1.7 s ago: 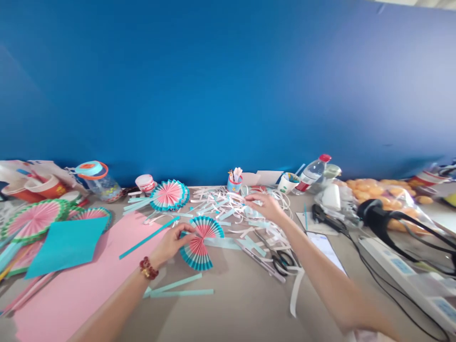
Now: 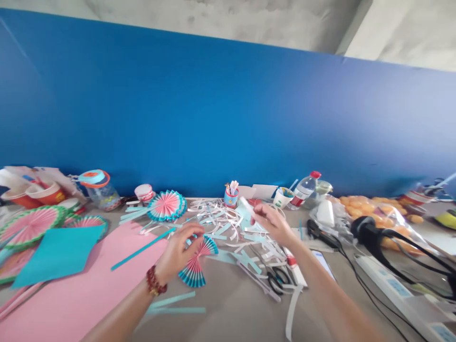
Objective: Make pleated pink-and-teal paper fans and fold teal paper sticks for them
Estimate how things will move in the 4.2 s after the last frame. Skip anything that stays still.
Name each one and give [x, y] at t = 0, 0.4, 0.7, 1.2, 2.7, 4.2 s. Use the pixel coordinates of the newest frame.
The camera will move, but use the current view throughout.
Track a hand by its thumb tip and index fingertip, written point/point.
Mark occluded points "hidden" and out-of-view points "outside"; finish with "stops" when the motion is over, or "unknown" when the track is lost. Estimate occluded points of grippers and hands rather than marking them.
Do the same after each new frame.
pink-and-teal pleated paper fan: [197, 256] [193, 265] stops
thin roll of double-sided tape: [246, 208] [220, 235] [219, 233] [232, 245] [230, 242] hidden
left hand: [202, 237]/[205, 234] [213, 242]/[211, 240] [212, 241]/[208, 245] [207, 247]/[205, 252] [203, 243]/[201, 249] [207, 228]/[207, 231]
right hand: [255, 214]/[255, 218] [230, 250]/[229, 253] [225, 249]/[225, 250] [228, 251]/[229, 253] [229, 245]/[224, 239] [239, 219]/[238, 217]

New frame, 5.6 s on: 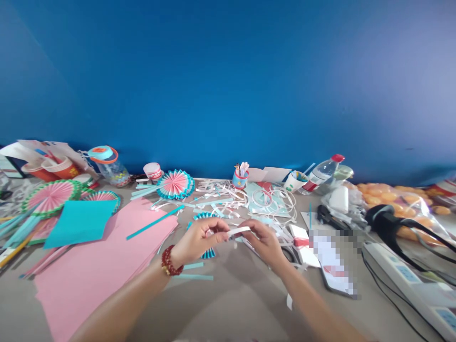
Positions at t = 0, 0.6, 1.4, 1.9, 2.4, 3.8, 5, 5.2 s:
pink-and-teal pleated paper fan: [204, 236] [204, 236] [204, 236] [204, 236] [204, 236] [211, 230] [222, 274] [223, 277]
thin roll of double-sided tape: [241, 232] [242, 235] [240, 230] [240, 230] [239, 232] [252, 237] [234, 265] [235, 266]
left hand: [227, 234]/[229, 236] [230, 238]/[234, 237] [229, 238]/[229, 238] [228, 236]/[229, 240] [226, 236]/[227, 241] [207, 231]/[205, 233] [217, 264]/[223, 258] [218, 268]/[225, 261]
right hand: [244, 231]/[239, 232] [244, 253]/[241, 252] [236, 249]/[234, 249] [235, 250]/[233, 251] [235, 251]/[231, 251] [259, 244]/[253, 244] [244, 268]/[249, 267] [244, 270]/[248, 268]

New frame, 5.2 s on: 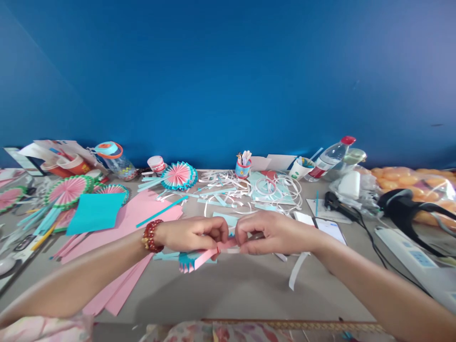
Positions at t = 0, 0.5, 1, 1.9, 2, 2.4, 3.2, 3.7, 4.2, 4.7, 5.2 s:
pink-and-teal pleated paper fan: [212, 250] [213, 250] [213, 248] [212, 249] [213, 248] [212, 248] [212, 259] [211, 260] [205, 253] [222, 227] [221, 225]
thin roll of double-sided tape: [234, 247] hidden hidden hidden hidden hidden hidden hidden [253, 232] [247, 229] [250, 223]
left hand: [217, 249]/[224, 243] [219, 248]/[223, 243] [221, 244]/[227, 240] [217, 245]/[221, 250] [217, 244]/[220, 250] [218, 242]/[220, 251] [207, 252]/[218, 267] [207, 257]/[215, 272] [210, 250]/[218, 243] [228, 231]/[225, 233] [230, 226]/[227, 225]
right hand: [242, 250]/[247, 250] [242, 247]/[246, 248] [243, 242]/[248, 245] [239, 236]/[245, 239] [241, 235]/[244, 238] [237, 233]/[241, 235] [232, 241]/[235, 225] [242, 240]/[233, 237] [250, 235]/[242, 235] [236, 233]/[235, 228] [244, 225]/[248, 226]

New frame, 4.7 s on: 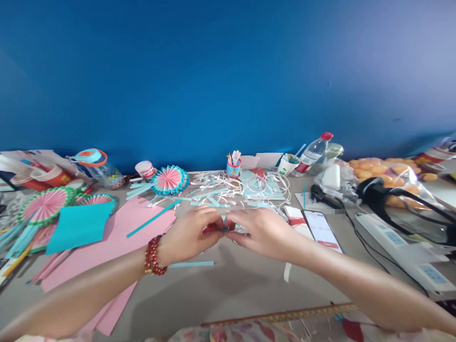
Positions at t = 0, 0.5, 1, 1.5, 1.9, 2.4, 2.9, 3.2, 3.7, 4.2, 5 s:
pink-and-teal pleated paper fan: [216, 228] [215, 227] [204, 245] [211, 222] [210, 224] [193, 237] [213, 233] [221, 220] [216, 219] [216, 233] [207, 210]
thin roll of double-sided tape: [240, 228] [243, 222] [238, 220] [234, 212] [237, 210] [267, 210] [244, 227] [250, 226] [239, 228] [238, 230] [238, 234]
left hand: [222, 232]/[219, 234] [224, 226]/[221, 226] [224, 220]/[223, 219] [225, 219]/[222, 214] [222, 221]/[218, 218] [207, 216]/[207, 213] [213, 204]/[213, 201] [207, 201]/[211, 197] [195, 214]/[197, 206] [212, 235]/[208, 237] [208, 218]/[204, 221]
right hand: [230, 233]/[229, 228] [237, 224]/[241, 225] [237, 223]/[238, 226] [236, 223]/[235, 231] [238, 226]/[233, 230] [263, 216]/[264, 216] [251, 217]/[248, 210] [244, 227]/[240, 218] [228, 231]/[229, 232] [224, 230]/[227, 236] [241, 239]/[233, 228]

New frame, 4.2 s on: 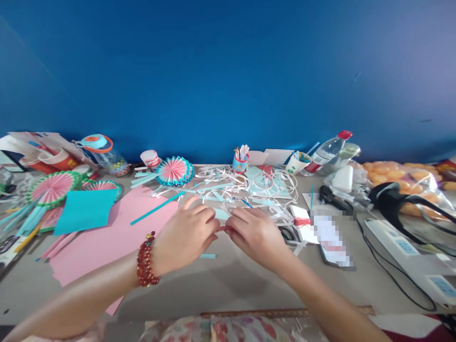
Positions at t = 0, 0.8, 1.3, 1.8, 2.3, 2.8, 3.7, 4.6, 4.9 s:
pink-and-teal pleated paper fan: [221, 228] [213, 205] [219, 207] [228, 206] [230, 207] [229, 213] [222, 228] stops
thin roll of double-sided tape: [245, 228] [244, 231] [246, 230] [245, 230] [253, 226] [260, 238] [253, 223] [251, 227] [248, 233]
left hand: [217, 230]/[213, 232] [215, 213]/[210, 216] [216, 216]/[214, 214] [224, 230]/[223, 231] [221, 229]/[222, 232] [222, 222]/[230, 218] [221, 235]/[230, 225] [221, 242]/[228, 241] [218, 243]/[225, 243]
right hand: [229, 226]/[232, 232] [247, 237]/[239, 225] [241, 233]/[236, 231] [239, 231]/[235, 231] [243, 228]/[240, 229] [250, 241]/[252, 245] [238, 227]/[243, 228] [236, 228]/[240, 229] [241, 226]/[236, 228]

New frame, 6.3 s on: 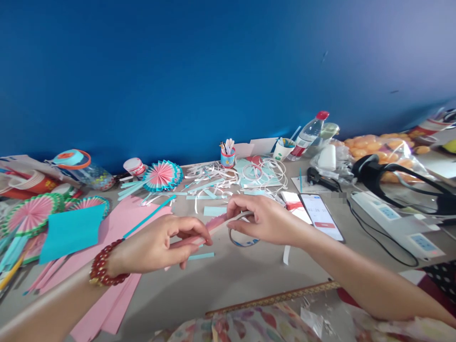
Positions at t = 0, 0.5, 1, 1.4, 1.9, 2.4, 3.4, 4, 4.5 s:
pink-and-teal pleated paper fan: [207, 230] [207, 234] [208, 236] [211, 243] [209, 240] [199, 236] [207, 218] [208, 217] [209, 214]
thin roll of double-sided tape: [244, 231] [242, 228] [243, 231] [237, 227] [240, 224] [240, 219] [236, 216] stops
left hand: [200, 243]/[209, 245] [193, 252]/[209, 249] [196, 255]/[212, 249] [195, 271]/[216, 268] [189, 262]/[209, 262] [197, 254]/[208, 218] [215, 218]/[219, 205] [221, 214]/[227, 212] [220, 210]/[226, 211]
right hand: [232, 223]/[231, 220] [230, 223]/[231, 220] [231, 223]/[228, 217] [231, 228]/[225, 220] [231, 226]/[229, 219] [231, 218]/[228, 212] [231, 214]/[231, 213] [235, 211]/[224, 210] [234, 211]/[227, 210]

